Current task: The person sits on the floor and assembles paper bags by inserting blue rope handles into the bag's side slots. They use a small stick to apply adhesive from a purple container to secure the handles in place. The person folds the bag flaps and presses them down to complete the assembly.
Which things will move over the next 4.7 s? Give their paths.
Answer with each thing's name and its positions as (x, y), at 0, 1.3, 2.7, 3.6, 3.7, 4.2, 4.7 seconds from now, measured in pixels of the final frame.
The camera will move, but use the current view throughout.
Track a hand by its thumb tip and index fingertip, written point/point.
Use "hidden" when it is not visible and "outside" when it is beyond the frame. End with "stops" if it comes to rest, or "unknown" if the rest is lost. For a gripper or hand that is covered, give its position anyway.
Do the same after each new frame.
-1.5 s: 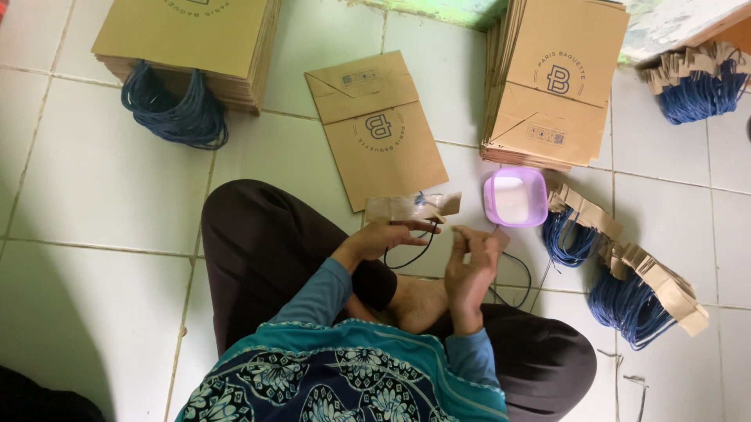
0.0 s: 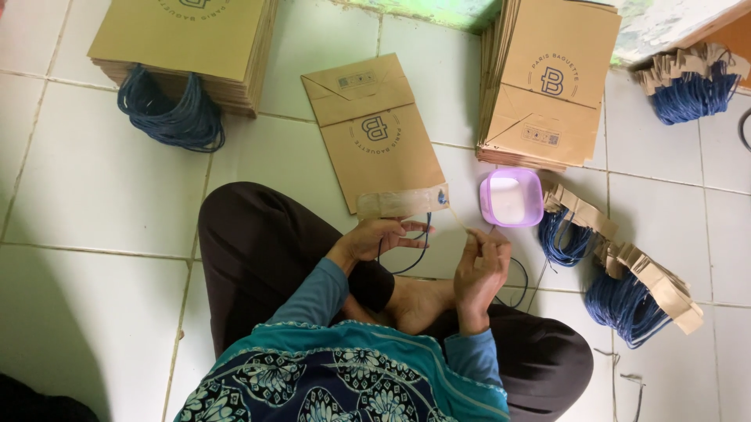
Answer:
blue rope handle with paper strip: (404, 226) (472, 210) (408, 215) (403, 210) stops
thin glue stick: (467, 230) (524, 233) stops
left hand: (402, 236)/(425, 206) (428, 254)/(434, 235) (383, 185)/(384, 185) (389, 191)/(386, 190) stops
right hand: (475, 235)/(472, 230) (495, 220)/(500, 216) (431, 217)/(433, 215) (423, 205)/(427, 206) stops

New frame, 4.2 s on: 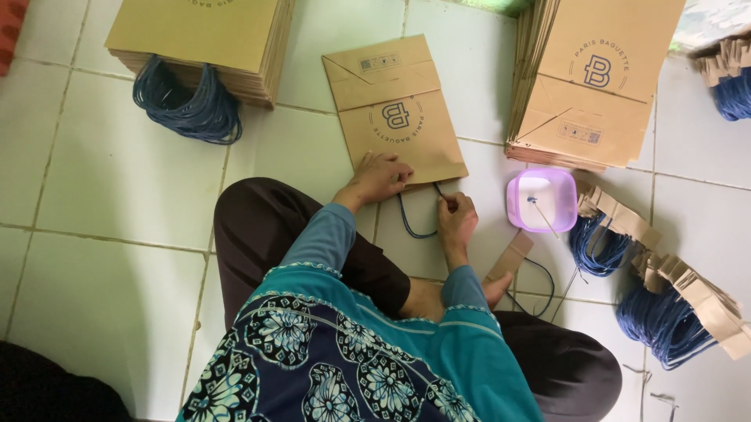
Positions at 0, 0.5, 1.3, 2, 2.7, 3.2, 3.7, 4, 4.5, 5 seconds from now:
brown paper bag with logo: (394, 115) (394, 114) (395, 114) (392, 113) (401, 120) (408, 132) stops
blue rope handle with paper strip: (420, 202) (420, 201) (422, 201) (421, 192) (412, 154) stops
left hand: (404, 186)/(402, 184) (403, 188)/(403, 186) (402, 190)/(402, 186) (399, 187)/(404, 173) (381, 165)/(388, 160) (381, 172)/(390, 165) stops
right hand: (441, 199)/(444, 199) (441, 198)/(444, 198) (398, 211)/(402, 201) (406, 190)/(405, 179) (440, 166)/(437, 165) (438, 180)/(439, 180) stops

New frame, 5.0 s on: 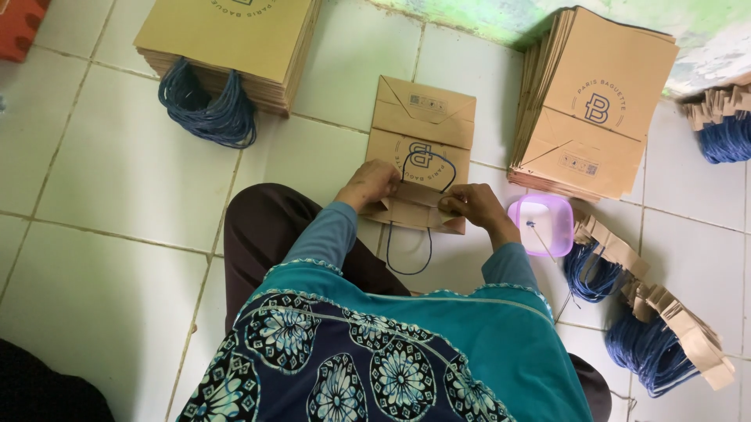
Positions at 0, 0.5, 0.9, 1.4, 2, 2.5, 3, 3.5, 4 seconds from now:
brown paper bag with logo: (420, 154) (420, 153) (431, 138) (441, 133) (443, 127) stops
blue rope handle with paper strip: (426, 177) (425, 179) (414, 220) (428, 219) stops
left hand: (391, 188)/(399, 185) (390, 187)/(402, 185) (394, 182)/(396, 185) (416, 204)/(418, 183) (421, 182)/(430, 155) (423, 183)/(430, 157) (421, 189)/(423, 164) stops
right hand: (446, 201)/(445, 203) (444, 207)/(444, 203) (450, 203)/(447, 198) (458, 221)/(448, 192) (418, 200)/(424, 174) (420, 202)/(425, 175) (421, 211)/(426, 183) (414, 182)/(424, 165) (435, 181)/(444, 161)

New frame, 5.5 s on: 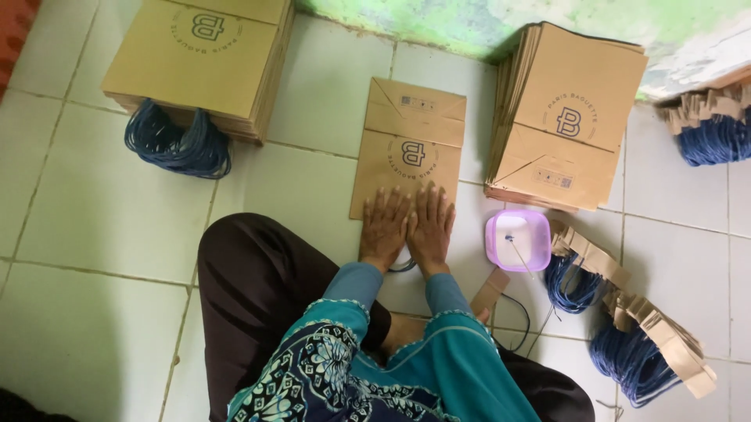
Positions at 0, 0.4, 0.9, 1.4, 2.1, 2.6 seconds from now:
brown paper bag with logo: (408, 154) (408, 154) (408, 154) (408, 154) (416, 159) (401, 194)
blue rope handle with paper strip: (402, 249) (402, 249) (402, 249) (402, 249) (401, 251) (384, 290)
left hand: (407, 219)/(409, 195) (409, 220)/(414, 196) (412, 222)/(419, 200) (408, 222)/(408, 198) (386, 209)/(385, 189) (351, 237)/(359, 211)
right hand: (411, 213)/(420, 188) (410, 212)/(419, 190) (407, 233)/(416, 209) (406, 231)/(419, 210) (448, 240)/(462, 220) (457, 263)/(459, 245)

